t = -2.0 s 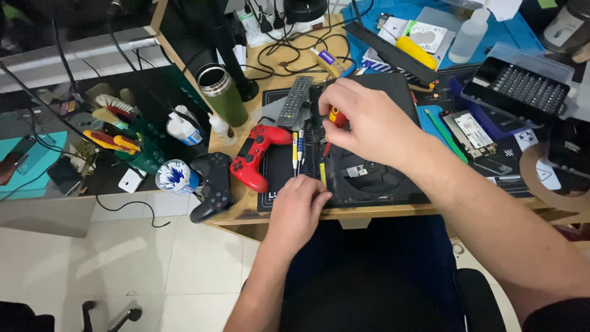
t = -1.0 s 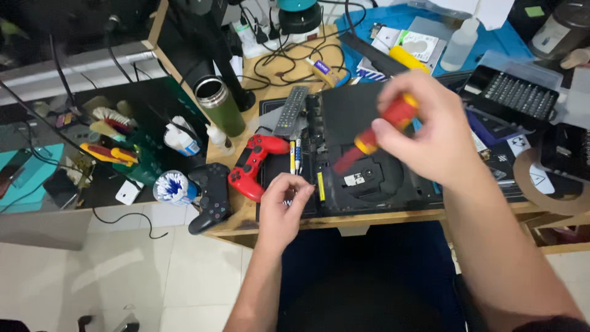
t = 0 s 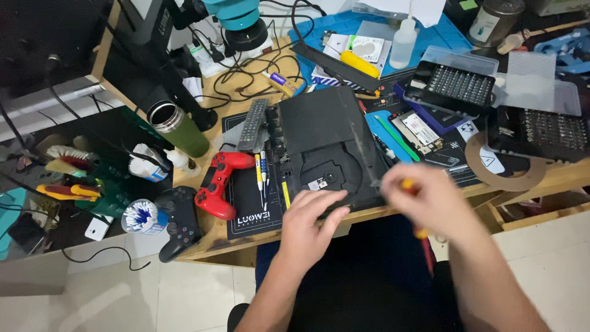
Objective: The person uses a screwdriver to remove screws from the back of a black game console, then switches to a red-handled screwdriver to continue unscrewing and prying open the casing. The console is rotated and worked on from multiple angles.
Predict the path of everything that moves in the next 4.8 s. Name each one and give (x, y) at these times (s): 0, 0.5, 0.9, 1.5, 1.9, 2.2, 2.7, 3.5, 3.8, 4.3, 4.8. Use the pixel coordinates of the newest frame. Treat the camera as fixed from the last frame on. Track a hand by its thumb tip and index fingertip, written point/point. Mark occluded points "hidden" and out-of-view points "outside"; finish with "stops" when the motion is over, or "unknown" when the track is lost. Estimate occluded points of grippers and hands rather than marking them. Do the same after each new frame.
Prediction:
red and yellow screwdriver: (419, 229) (417, 150) (367, 153) (273, 144) (270, 143) (268, 143) (270, 157) (261, 153) (268, 153) (241, 162) (284, 111)
left hand: (347, 208)/(346, 194) (333, 203)/(329, 191) (302, 190)/(307, 181) (279, 172)/(279, 167) (283, 168)/(283, 162) (282, 169)/(283, 164) (280, 169)/(284, 164) (283, 168)/(276, 167) (289, 170)/(274, 163) (280, 178)/(276, 179) (286, 175)/(282, 175)
right hand: (388, 194)/(382, 191) (393, 117)/(395, 114) (359, 131)/(361, 115) (263, 150)/(258, 132) (256, 147)/(253, 131) (253, 149)/(253, 133) (271, 159)/(269, 155) (266, 155)/(253, 148) (266, 156)/(254, 144) (254, 177)/(247, 134) (267, 123)/(279, 90)

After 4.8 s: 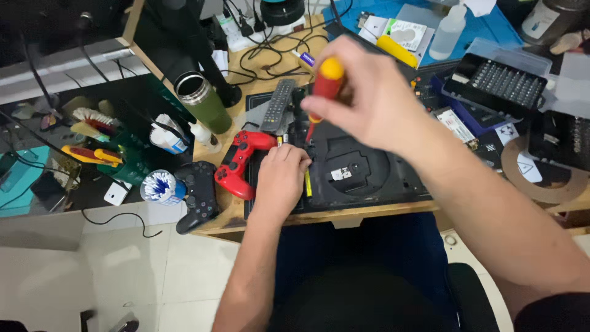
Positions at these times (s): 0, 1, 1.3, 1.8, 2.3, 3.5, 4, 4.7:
red and yellow screwdriver: (323, 96) (384, 98) (384, 95) (389, 90) (396, 89) (448, 95) (429, 80) (463, 150)
left hand: (309, 162)/(304, 162) (319, 157)/(304, 160) (309, 166)/(303, 164) (310, 161)/(298, 161) (309, 159)/(296, 169) (390, 155)/(378, 135) (309, 165)/(302, 159) (310, 167)/(305, 168)
right hand: (303, 107)/(319, 73) (373, 98)/(389, 68) (373, 96)/(389, 66) (380, 88)/(395, 64) (388, 86)/(401, 63) (437, 105)/(447, 104) (414, 88)/(421, 84) (470, 114)/(457, 147)

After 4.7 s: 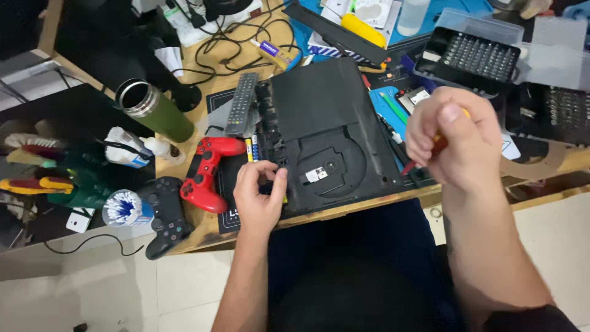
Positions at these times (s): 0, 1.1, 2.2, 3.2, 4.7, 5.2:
red and yellow screwdriver: (438, 145) (429, 156) (413, 155) (411, 153) (414, 160) (412, 161)
left hand: (281, 169)/(276, 172) (283, 169)/(279, 174) (398, 187)/(392, 165) (403, 178)/(402, 175) (406, 179)/(398, 172) (409, 175)/(408, 168)
right hand: (442, 105)/(431, 139) (425, 124)/(418, 153) (398, 166)/(431, 155) (397, 157)/(428, 153) (428, 174)/(402, 172) (408, 167)/(407, 158)

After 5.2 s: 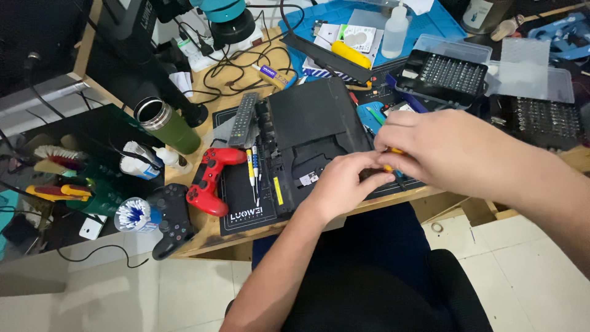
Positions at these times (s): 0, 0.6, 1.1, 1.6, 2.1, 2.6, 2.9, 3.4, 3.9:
red and yellow screwdriver: (393, 160) (392, 159) (389, 161) (392, 151) (391, 160) (391, 159) (387, 162) (395, 157) (435, 166)
left hand: (392, 175)/(392, 169) (386, 177)/(387, 161) (392, 176)/(390, 174) (394, 174)/(377, 177) (392, 175)/(380, 167) (383, 176)/(385, 170) (391, 176)/(388, 172) (399, 175)/(381, 168) (374, 196)/(370, 178)
right hand: (389, 165)/(388, 158) (384, 171)/(388, 156) (402, 168)/(375, 161) (379, 163)/(396, 146) (395, 165)/(384, 162) (387, 170)/(392, 157) (396, 173)/(382, 162) (379, 168)/(387, 157) (423, 175)/(433, 156)

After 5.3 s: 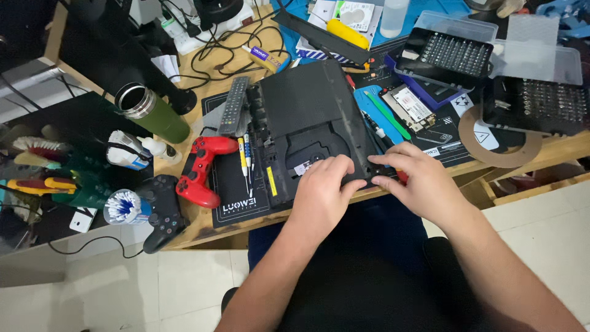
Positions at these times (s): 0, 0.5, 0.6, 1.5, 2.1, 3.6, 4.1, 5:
red and yellow screwdriver: (403, 175) (404, 179) (404, 177) (244, 97) (253, 99) (246, 106) (244, 103) (253, 98)
left hand: (362, 184)/(351, 174) (312, 187)/(299, 168) (292, 180)/(278, 165) (269, 130)/(267, 139) (273, 131)/(274, 122) (273, 130)/(263, 140) (276, 126)/(261, 136) (271, 129)/(268, 123)
right hand: (375, 180)/(370, 160) (379, 186)/(370, 163) (388, 182)/(373, 158) (223, 102)/(225, 89) (242, 109)/(238, 92) (235, 120)/(254, 99) (244, 100)/(248, 98) (236, 97)/(243, 88)

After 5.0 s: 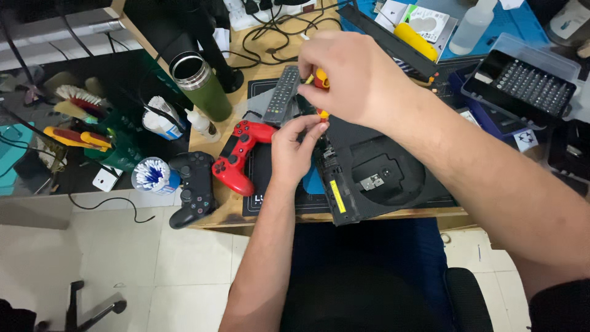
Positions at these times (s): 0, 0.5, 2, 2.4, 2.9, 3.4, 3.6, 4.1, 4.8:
red and yellow screwdriver: (322, 92) (322, 89) (308, 95) (319, 98) (434, 118) (395, 163) (434, 133) (457, 77) (313, 34)
left hand: (324, 126)/(321, 119) (322, 126)/(320, 119) (326, 129)/(317, 119) (325, 137)/(319, 133) (317, 125)/(316, 129) (364, 149)/(364, 151) (372, 156)/(358, 142) (336, 138)/(322, 142) (309, 78)/(309, 75)
right hand: (303, 88)/(314, 79) (304, 84)/(313, 73) (309, 111)/(302, 97) (329, 110)/(313, 95) (449, 101)/(473, 92) (373, 159)/(363, 160) (415, 137)/(409, 137) (431, 79)/(442, 81) (297, 43)/(299, 3)

